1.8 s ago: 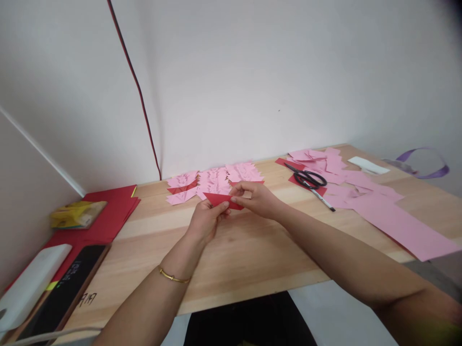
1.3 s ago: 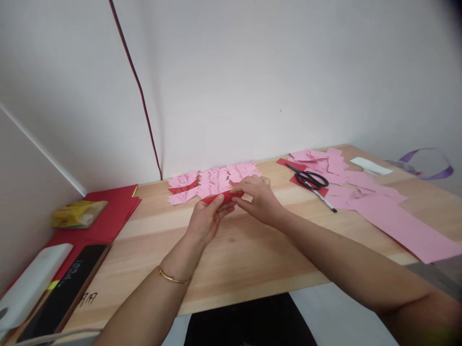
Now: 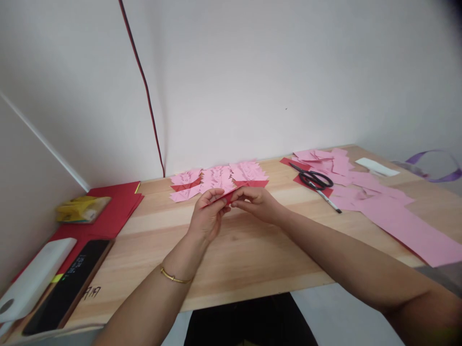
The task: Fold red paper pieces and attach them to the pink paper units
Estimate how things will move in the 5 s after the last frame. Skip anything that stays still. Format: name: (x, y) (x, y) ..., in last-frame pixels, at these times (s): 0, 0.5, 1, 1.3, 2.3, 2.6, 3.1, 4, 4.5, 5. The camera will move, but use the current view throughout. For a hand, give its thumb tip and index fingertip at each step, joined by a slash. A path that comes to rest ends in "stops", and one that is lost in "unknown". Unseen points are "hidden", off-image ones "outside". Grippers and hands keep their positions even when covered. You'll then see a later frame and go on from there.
left hand: (228, 200)/(222, 192) (230, 200)/(223, 192) (232, 204)/(228, 197) (232, 204)/(228, 199) (227, 195)/(231, 197) (232, 200)/(234, 201) (232, 201)/(232, 204) (237, 206)/(236, 202) (235, 203)/(234, 199) (237, 202)/(238, 204)
right hand: (234, 204)/(232, 203) (231, 203)/(234, 200) (232, 203)/(235, 200) (233, 203)/(235, 200) (237, 200)/(236, 202) (236, 200)/(235, 202) (236, 200)/(235, 201) (238, 201)/(240, 204) (238, 198)/(239, 201) (237, 194)/(241, 198)

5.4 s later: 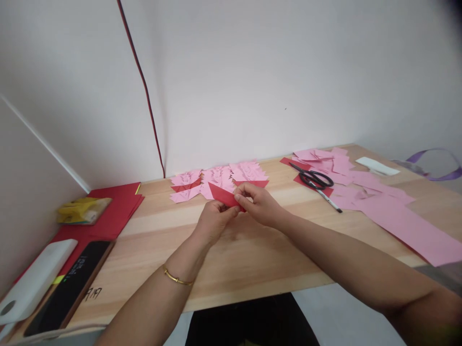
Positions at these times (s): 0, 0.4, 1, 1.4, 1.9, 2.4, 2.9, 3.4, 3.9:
folded red paper piece: (227, 198) (227, 199) (232, 214) (237, 219) (237, 218) (235, 220) (234, 218) (234, 222) (232, 208)
left hand: (242, 209)/(243, 207) (245, 211)/(246, 211) (216, 194)/(217, 192) (234, 217)/(240, 218) (236, 219)/(238, 221) (228, 219)/(238, 218) (224, 221)/(227, 215) (224, 225)/(228, 217) (225, 206)/(223, 202)
right hand: (236, 197)/(238, 201) (235, 198)/(237, 201) (240, 209)/(241, 212) (238, 211)/(240, 211) (243, 216)/(241, 216) (242, 213)/(243, 210) (250, 216)/(243, 213) (243, 216)/(240, 216) (241, 210)/(240, 210)

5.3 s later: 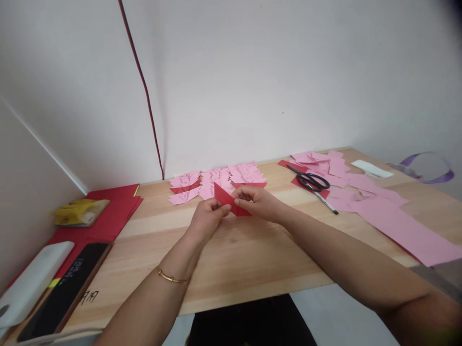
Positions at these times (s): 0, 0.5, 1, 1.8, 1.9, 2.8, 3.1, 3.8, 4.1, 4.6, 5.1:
folded red paper piece: (230, 201) (231, 201) (228, 202) (231, 198) (231, 197) (232, 196) (230, 199) (222, 200) (221, 200) (220, 201) (225, 202)
left hand: (232, 206)/(226, 211) (230, 201)/(226, 209) (234, 207)/(231, 206) (225, 196)/(229, 198) (225, 196)/(229, 197) (226, 197)/(232, 198) (234, 204)/(233, 200) (233, 203)/(230, 198) (230, 201)/(230, 199) (230, 203)/(230, 200) (236, 205)/(235, 203)
right hand: (235, 202)/(237, 204) (235, 202)/(240, 203) (235, 200)/(236, 203) (241, 207)/(240, 207) (242, 207)/(241, 207) (238, 206)/(242, 208) (238, 208)/(241, 210) (238, 198)/(237, 204) (232, 206)/(234, 206) (232, 205)/(230, 201) (237, 200)/(232, 194)

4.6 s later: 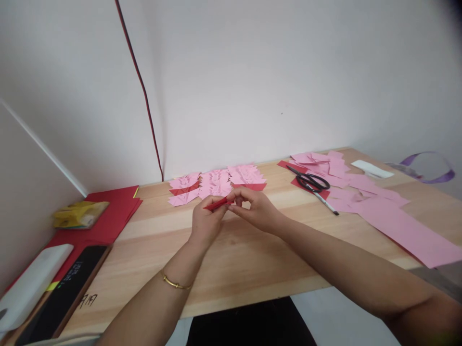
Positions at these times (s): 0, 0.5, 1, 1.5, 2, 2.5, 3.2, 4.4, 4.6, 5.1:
folded red paper piece: (219, 203) (224, 204) (221, 200) (222, 203) (223, 204) (229, 212) (230, 227) (231, 246) (234, 251) (242, 262)
left hand: (229, 205)/(229, 201) (236, 207)/(234, 205) (231, 203)/(230, 201) (233, 203)/(230, 201) (229, 201)/(227, 204) (224, 202)/(227, 198) (225, 219)/(226, 228) (244, 285)/(234, 246) (250, 339)/(233, 257) (244, 340)/(231, 257)
right hand: (232, 207)/(229, 202) (237, 202)/(231, 195) (236, 202)/(233, 199) (234, 203)/(232, 207) (235, 205)/(235, 208) (240, 208)/(241, 211) (236, 219)/(239, 222) (236, 257)/(237, 249) (230, 314)/(227, 260) (255, 312)/(255, 262)

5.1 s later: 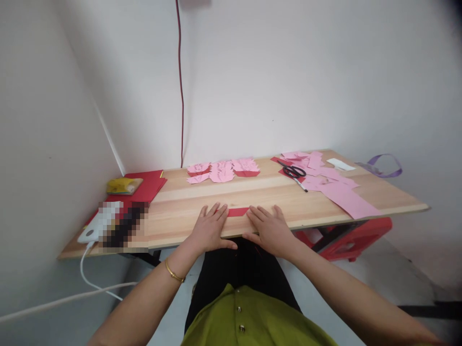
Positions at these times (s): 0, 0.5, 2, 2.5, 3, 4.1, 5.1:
folded red paper piece: (238, 211) (233, 198) (228, 177) (227, 174) (224, 178) (224, 175) (226, 178)
left hand: (236, 249)/(231, 210) (236, 216)/(232, 198) unknown
right hand: (243, 234)/(246, 214) (235, 196)/(232, 192) (230, 179)/(234, 177) (229, 175)/(229, 177) (228, 177)/(228, 181) (228, 177)/(227, 178) (229, 175)/(231, 179)

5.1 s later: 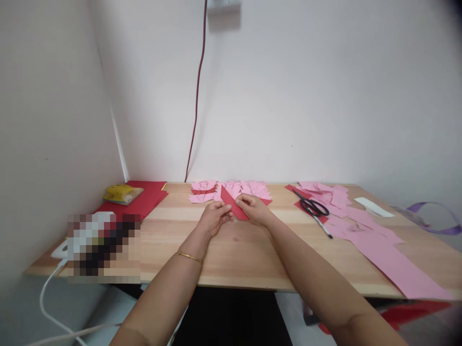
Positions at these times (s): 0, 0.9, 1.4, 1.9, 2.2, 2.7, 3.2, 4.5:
right hand: (237, 202)/(238, 207) (236, 205)/(237, 209) (237, 203)/(238, 207) (234, 205)/(235, 209) (235, 205)/(237, 210) (233, 211)/(233, 210) (234, 214)/(236, 206) (235, 208)/(233, 206)

